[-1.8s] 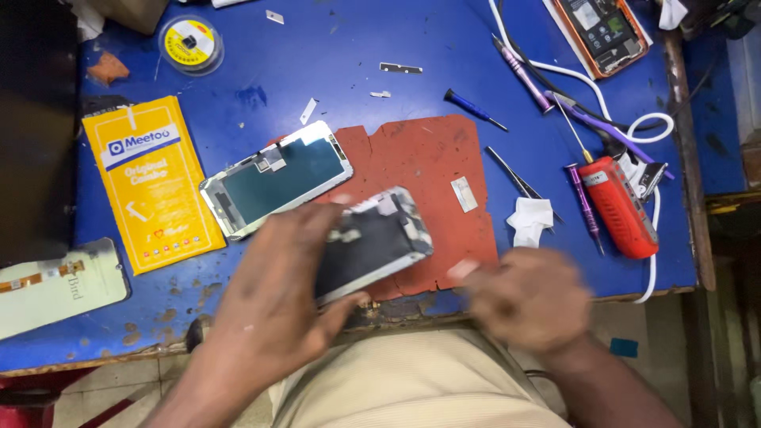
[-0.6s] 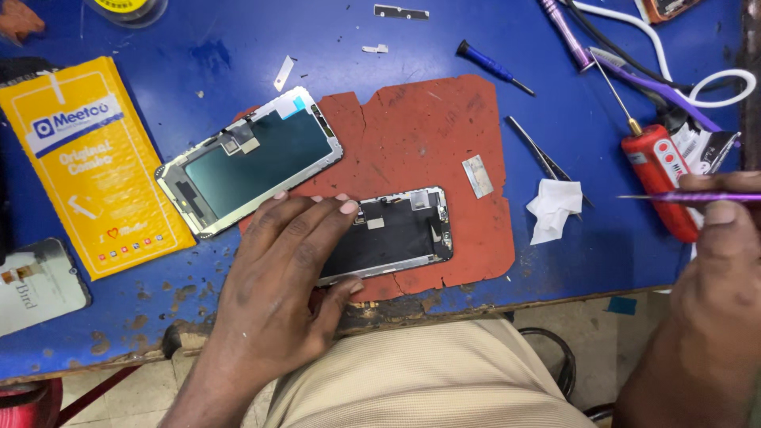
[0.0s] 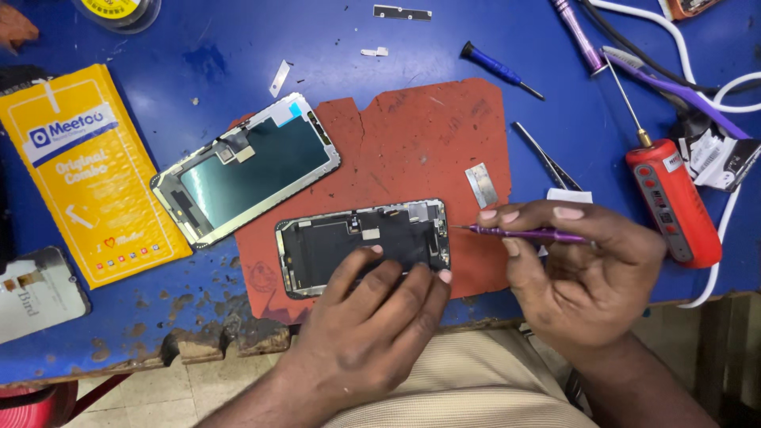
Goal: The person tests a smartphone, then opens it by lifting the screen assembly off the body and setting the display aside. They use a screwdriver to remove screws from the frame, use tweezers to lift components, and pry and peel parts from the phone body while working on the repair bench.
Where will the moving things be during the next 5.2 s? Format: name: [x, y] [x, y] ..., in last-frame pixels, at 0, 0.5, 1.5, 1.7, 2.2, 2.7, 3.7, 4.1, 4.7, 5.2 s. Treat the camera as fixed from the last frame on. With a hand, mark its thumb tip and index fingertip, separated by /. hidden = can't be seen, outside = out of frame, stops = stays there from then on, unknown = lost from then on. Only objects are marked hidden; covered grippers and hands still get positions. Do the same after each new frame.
black phone screen assembly: [363, 247] [361, 251] [361, 250] [363, 249] [362, 247] [362, 248] [395, 241] [433, 240] [368, 250] [368, 250]
dark purple precision screwdriver: [533, 234] [523, 231] [476, 239] [466, 240] [455, 233] [456, 232] [514, 243] [545, 235] [600, 207] [586, 188]
left hand: [420, 314]/[439, 281] [414, 316]/[436, 279] [414, 315]/[435, 277] [418, 312]/[433, 280] [416, 313]/[429, 281] [419, 311]/[433, 278] [391, 251]/[396, 218] [421, 245]/[431, 217] [446, 220]/[447, 205] [419, 106]/[404, 101]
right hand: [518, 244]/[578, 214] [508, 247]/[548, 208] [472, 267]/[498, 230] [459, 283]/[459, 260] [466, 249]/[461, 235] [476, 251]/[469, 230] [511, 239]/[538, 203] [531, 231]/[590, 187] [584, 208]/[682, 172] [565, 185]/[643, 154]

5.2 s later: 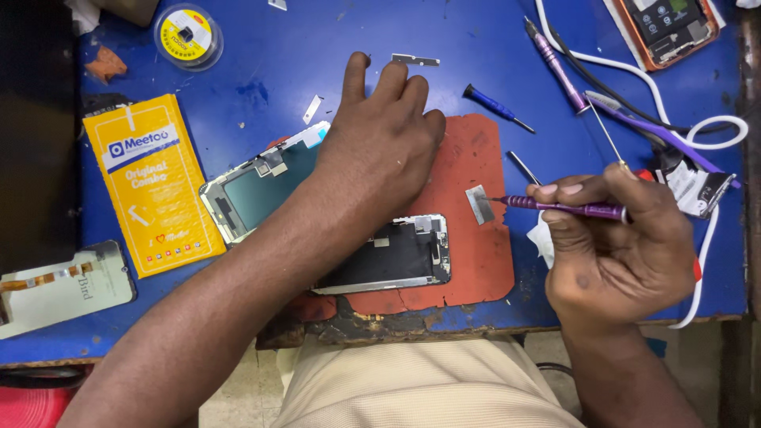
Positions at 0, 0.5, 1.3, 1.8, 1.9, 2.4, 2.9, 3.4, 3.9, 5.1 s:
black phone screen assembly: [378, 256] [378, 256] [374, 257] [373, 256] [373, 257] [372, 257] [371, 257] [370, 258] [369, 259] [362, 265]
dark purple precision screwdriver: [564, 207] [584, 214] [493, 282] [482, 284] [484, 285] [467, 287] [451, 279] [458, 282] [463, 283] [536, 293]
left hand: [425, 136]/[413, 132] [347, 187]/[334, 185] [423, 317]/[424, 297] [422, 317]/[429, 294] [423, 318]/[430, 294] [420, 318]/[430, 294] [418, 321]/[429, 293] [418, 318]/[432, 289] [417, 321]/[422, 295] [436, 288]/[441, 273]
right hand: [549, 205]/[610, 180] [562, 221]/[636, 191] [492, 284]/[516, 265] [489, 285]/[510, 272] [490, 287]/[511, 274] [461, 316]/[464, 303] [460, 295]/[458, 289] [468, 294]/[465, 284] [473, 282]/[479, 273] [535, 291]/[598, 272]

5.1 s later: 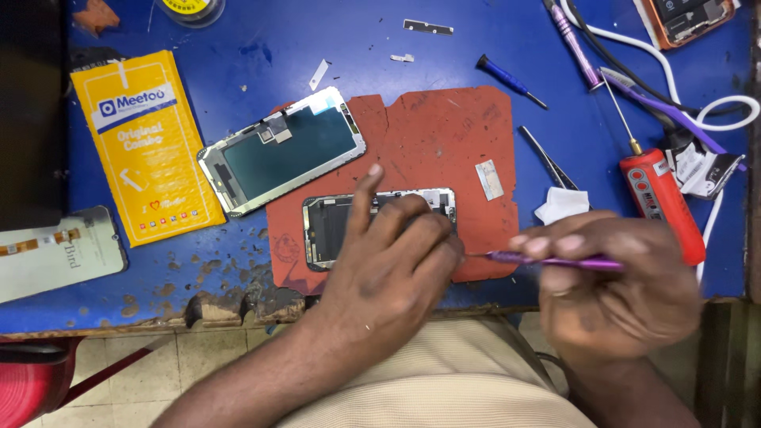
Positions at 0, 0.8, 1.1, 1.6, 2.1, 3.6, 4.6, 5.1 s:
black phone screen assembly: [375, 228] [401, 228] [401, 228] [376, 227] [375, 227] [375, 228] [405, 231] [405, 231]
dark purple precision screwdriver: [553, 260] [569, 221] [562, 240] [484, 264] [466, 275] [456, 264] [572, 227] [567, 231]
left hand: [445, 259]/[452, 242] [411, 102]/[405, 93] [372, 199]/[382, 182] [412, 276]/[427, 239] [419, 279]/[435, 235] [422, 279]/[435, 235] [410, 154]/[395, 154] [438, 119]/[413, 111]
right hand: [550, 259]/[621, 235] [558, 225]/[610, 202] [550, 238]/[608, 217] [479, 267]/[504, 250] [449, 304]/[459, 288] [465, 276]/[466, 268] [571, 218]/[606, 214] [558, 230]/[602, 215]

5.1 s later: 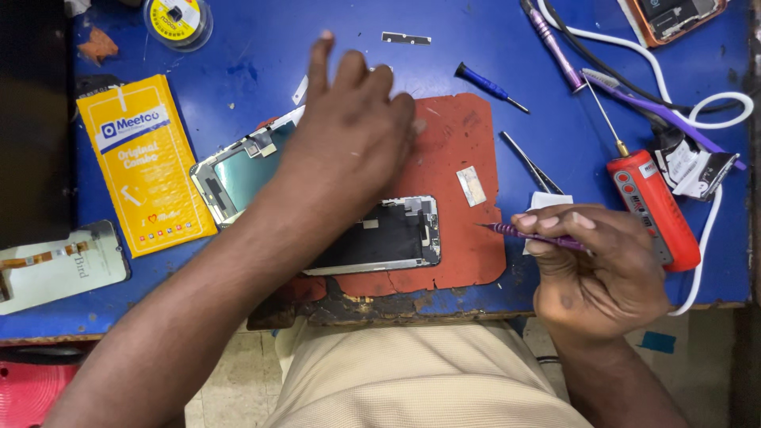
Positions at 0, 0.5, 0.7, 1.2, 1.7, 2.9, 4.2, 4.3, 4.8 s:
black phone screen assembly: [375, 239] [366, 236] [364, 238] [366, 245] [366, 243] [374, 247] [375, 240] [375, 240] [392, 290]
dark purple precision screwdriver: [541, 237] [521, 201] [510, 202] [483, 204] stops
metal tweezers: [535, 170] [535, 170] [535, 170] [535, 170] [535, 170] [536, 207] [534, 145] [555, 152] [571, 223]
left hand: [415, 128]/[391, 121] [352, 248]/[348, 205] [362, 276]/[356, 204] [374, 284]/[349, 215] [376, 285]/[350, 223] [379, 291]/[367, 233] [377, 287]/[361, 213] [375, 292]/[357, 203] [384, 307]/[389, 252]
right hand: [536, 235]/[574, 221] [530, 212]/[541, 181] [511, 217]/[495, 177] [421, 256]/[441, 212] [420, 253]/[443, 213] [496, 226]/[517, 203] [504, 179]/[504, 155] [523, 178]/[530, 158] [524, 242]/[536, 228]

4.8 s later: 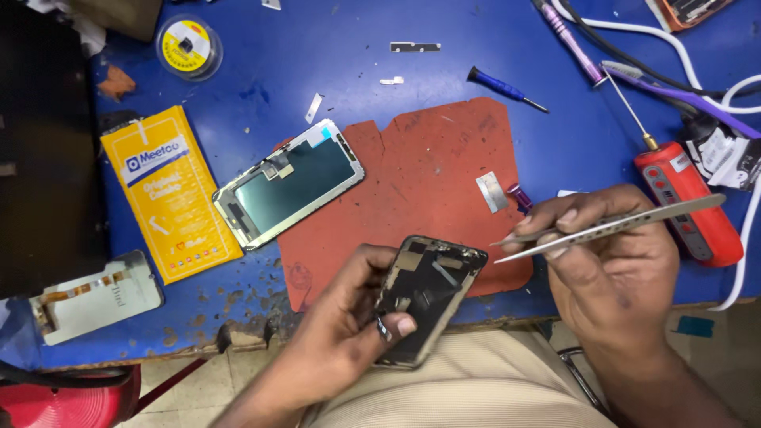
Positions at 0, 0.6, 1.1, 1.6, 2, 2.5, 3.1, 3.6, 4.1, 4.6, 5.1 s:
black phone screen assembly: [422, 302] [402, 338] [398, 343] [394, 344] [391, 346] [398, 349] [405, 354] stops
metal tweezers: [609, 229] [548, 270] [523, 307] [511, 311] [504, 320] [496, 244] [481, 223] [486, 235] [444, 208] [441, 213] [447, 218]
left hand: [415, 320]/[416, 263] [380, 274]/[423, 263] [401, 296]/[430, 244] [383, 305]/[429, 242] [387, 300]/[428, 244] [398, 301]/[431, 237] [405, 306]/[438, 242] [407, 305]/[435, 235] [406, 307]/[419, 231] [400, 312]/[400, 303] [398, 313]/[401, 302]
right hand: [558, 249]/[569, 233] [497, 284]/[513, 255] [460, 306]/[472, 282] [447, 303]/[458, 287] [449, 301]/[450, 289] [465, 276]/[459, 258] [466, 258]/[456, 244] [468, 274]/[447, 263] [443, 249]/[429, 241] [438, 250]/[425, 244] [444, 263]/[427, 253]

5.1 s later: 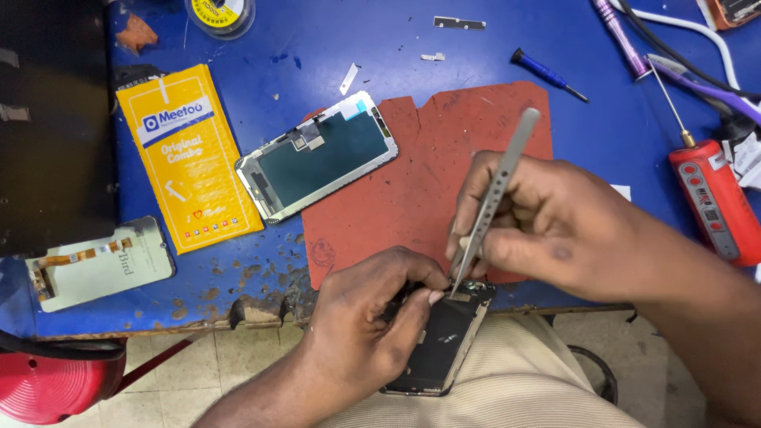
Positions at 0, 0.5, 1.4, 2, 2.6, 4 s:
metal tweezers: [493, 200] [487, 199] [480, 202] [493, 228] [462, 192] [443, 192]
right hand: [484, 246]/[467, 235] [481, 252]/[462, 236] [475, 253]/[460, 237] [486, 266]/[467, 256] [472, 233]/[447, 224] [457, 228]/[430, 219]

